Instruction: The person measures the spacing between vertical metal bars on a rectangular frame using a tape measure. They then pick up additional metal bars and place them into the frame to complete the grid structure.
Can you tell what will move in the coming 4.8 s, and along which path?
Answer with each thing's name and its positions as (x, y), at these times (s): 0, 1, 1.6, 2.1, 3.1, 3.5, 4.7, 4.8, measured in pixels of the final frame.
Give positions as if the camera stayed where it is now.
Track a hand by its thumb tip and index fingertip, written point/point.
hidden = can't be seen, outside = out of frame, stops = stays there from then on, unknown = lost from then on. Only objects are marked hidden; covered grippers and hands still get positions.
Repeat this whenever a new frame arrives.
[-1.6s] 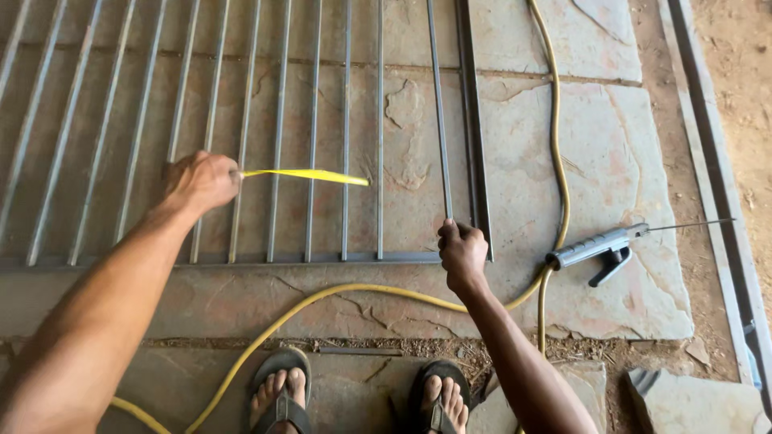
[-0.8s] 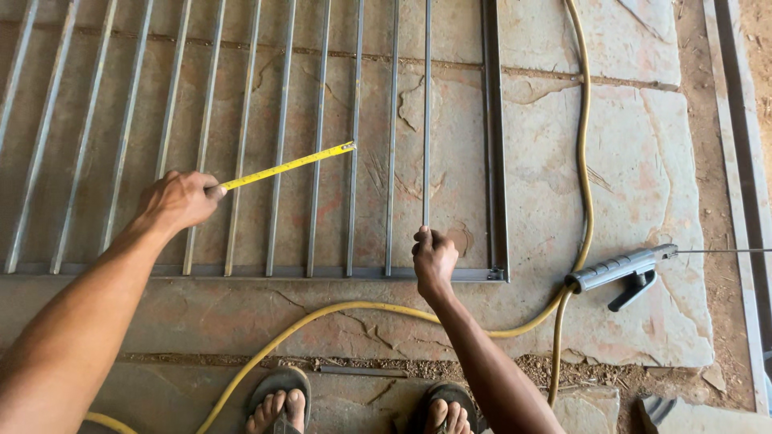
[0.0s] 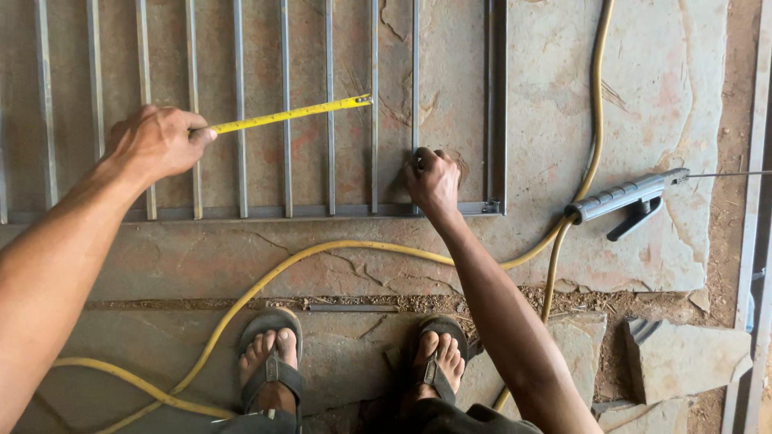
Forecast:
yellow tape measure: (207, 131) (244, 158) (248, 157) stops
thin steel bar: (416, 84) (361, 99) (363, 104) (362, 107) (361, 109) stops
left hand: (215, 136)/(207, 132) (245, 159)/(243, 158) stops
right hand: (407, 164)/(416, 158) (391, 185)/(403, 189) stops

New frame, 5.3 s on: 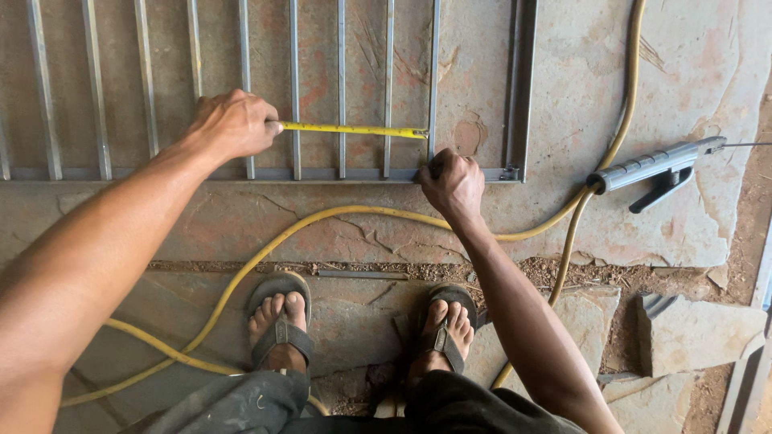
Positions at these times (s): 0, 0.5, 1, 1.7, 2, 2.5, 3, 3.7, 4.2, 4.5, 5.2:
yellow tape measure: (277, 125) (259, 117) (250, 120) (258, 127) (258, 129) (269, 135) (282, 144) (303, 133) (305, 134) (307, 133) (350, 135)
thin steel bar: (434, 78) (411, 105) stops
thin steel bar: (388, 88) outside outside (536, 24) (534, 29) (503, 58) (468, 84) (457, 98) (456, 102) stops
left hand: (273, 129)/(271, 131) (265, 121)/(258, 114) (250, 125)/(244, 123) (260, 133)/(253, 134) (259, 134)/(253, 133) (273, 141)/(266, 135) (284, 148)/(278, 149) (304, 133)/(297, 136) (305, 136)/(302, 137) (306, 135)/(301, 140) (343, 133)/(326, 145)
right hand: (427, 168)/(435, 171) (422, 143)/(442, 137) (490, 135)/(474, 147) (503, 134)/(488, 142) (501, 138)/(488, 143) (478, 145)/(485, 137) (451, 163)/(470, 157) (444, 179)/(457, 182) (447, 174)/(459, 178) stops

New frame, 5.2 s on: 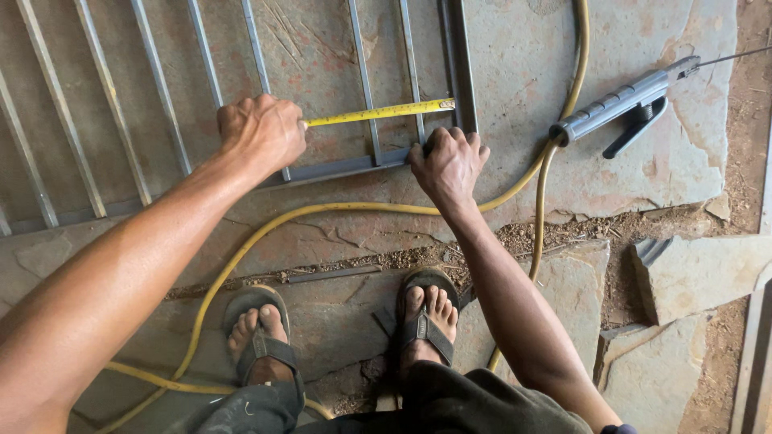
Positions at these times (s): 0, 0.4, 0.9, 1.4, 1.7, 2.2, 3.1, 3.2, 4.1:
yellow tape measure: (302, 124) (300, 122) (243, 115) (251, 129) (254, 128) (254, 129) (253, 128) (254, 130) (184, 154)
thin steel bar: (413, 75) (412, 75) (414, 72) (411, 69) (410, 66) (408, 68) (407, 67) (407, 68) (471, 29)
left hand: (294, 123)/(278, 139) (295, 122)/(277, 138) (238, 119)/(240, 124) (248, 133)/(247, 135) (252, 130)/(250, 132) (249, 134)/(248, 141) (250, 135)/(249, 138) (251, 135)/(250, 138) (186, 157)/(186, 154)
right hand: (416, 148)/(432, 150) (417, 147)/(433, 151) (417, 146)/(433, 149) (415, 144)/(431, 147) (415, 145)/(431, 148) (413, 144)/(431, 147) (413, 146)/(430, 148) (414, 146)/(431, 148) (470, 131)/(479, 128)

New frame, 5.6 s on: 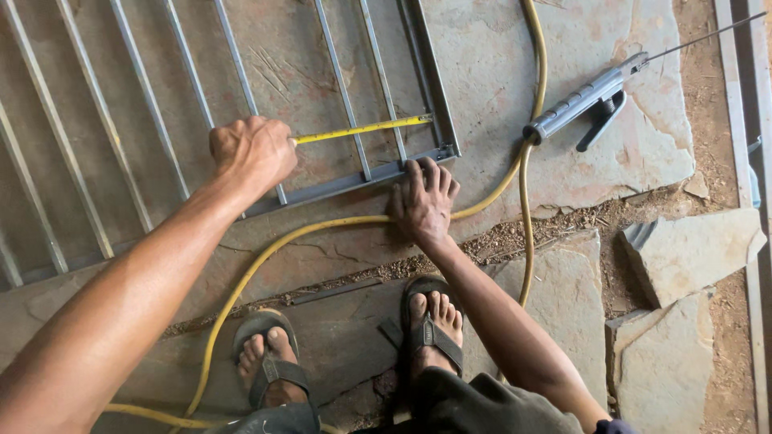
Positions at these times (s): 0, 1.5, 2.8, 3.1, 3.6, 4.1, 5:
yellow tape measure: (292, 141) (295, 141) (238, 161) (237, 161) (239, 158) (241, 157) (285, 147)
thin steel bar: (384, 84) (388, 90) (380, 95) (379, 97) stops
left hand: (282, 143)/(277, 152) (282, 142)/(268, 158) (239, 162)/(238, 162) (240, 160)/(238, 159) (240, 159)/(241, 157) (242, 157)/(240, 159) (270, 143)/(259, 165)
right hand: (396, 187)/(411, 159) (404, 166)/(414, 164) (394, 159)/(410, 161) (397, 159)/(411, 160) stops

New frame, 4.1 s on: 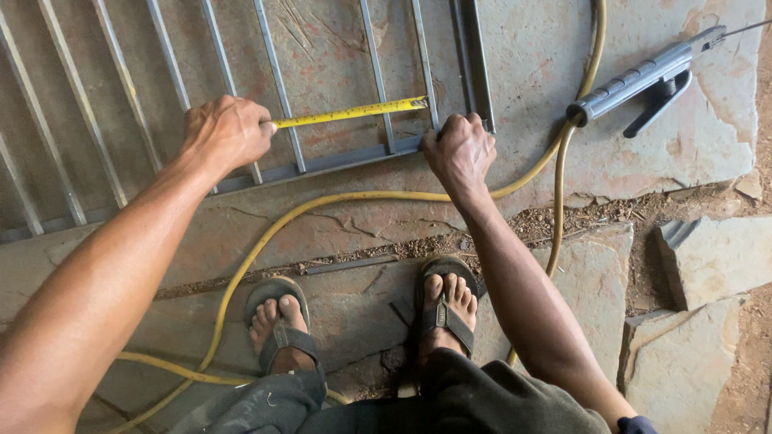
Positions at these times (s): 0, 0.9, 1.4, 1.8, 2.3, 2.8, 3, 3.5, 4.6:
yellow tape measure: (270, 125) (317, 115) (310, 119) (291, 124) (284, 217) (279, 240) (241, 286) stops
thin steel bar: (426, 69) (426, 63) (407, 60) (370, 48) outside stops
left hand: (270, 127)/(267, 129) (299, 114)/(286, 137) (312, 120)/(301, 132) (332, 137)/(304, 125) (313, 214)/(334, 161) (323, 214)/(334, 199) (271, 206)/(270, 201) (257, 175)/(254, 173) (244, 173)/(241, 160)
right hand: (431, 136)/(447, 138) (432, 137)/(447, 138) (431, 140)/(446, 139) (429, 129)/(449, 122) (403, 120)/(415, 98) (359, 151)/(355, 123) (367, 152)/(360, 121) (368, 146)/(326, 108) (381, 155)/(335, 108)

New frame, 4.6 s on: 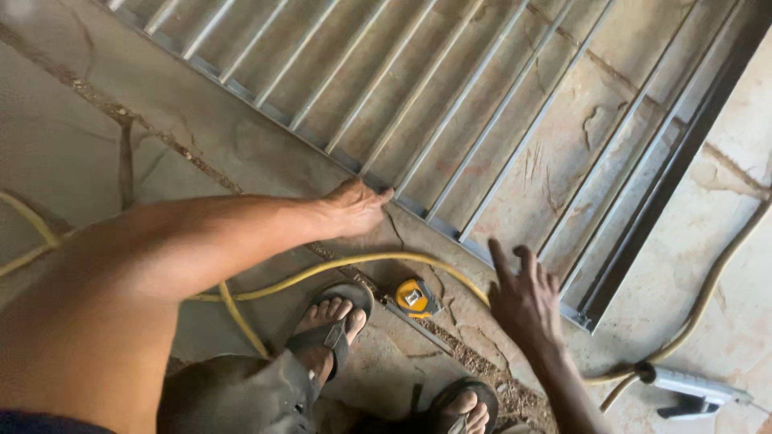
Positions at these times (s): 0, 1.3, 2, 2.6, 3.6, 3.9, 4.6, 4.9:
thin steel bar: (618, 130) (618, 130) (618, 130) (618, 130) (618, 130) (672, 205) (739, 239) outside
thin steel bar: (649, 147) (649, 147) (649, 147) (649, 147) (649, 147) (649, 147) (679, 192) (755, 212)
left hand: (369, 218)/(369, 208) (317, 161)/(310, 137) (265, 148)/(241, 105) (217, 125)/(196, 92) unknown
right hand: (495, 281)/(493, 238) (485, 329)/(467, 310) (493, 340)/(486, 313) (488, 330)/(482, 304) (623, 282)/(645, 246) (494, 285)/(562, 272) (524, 289)/(531, 287) (562, 290)/(563, 302)

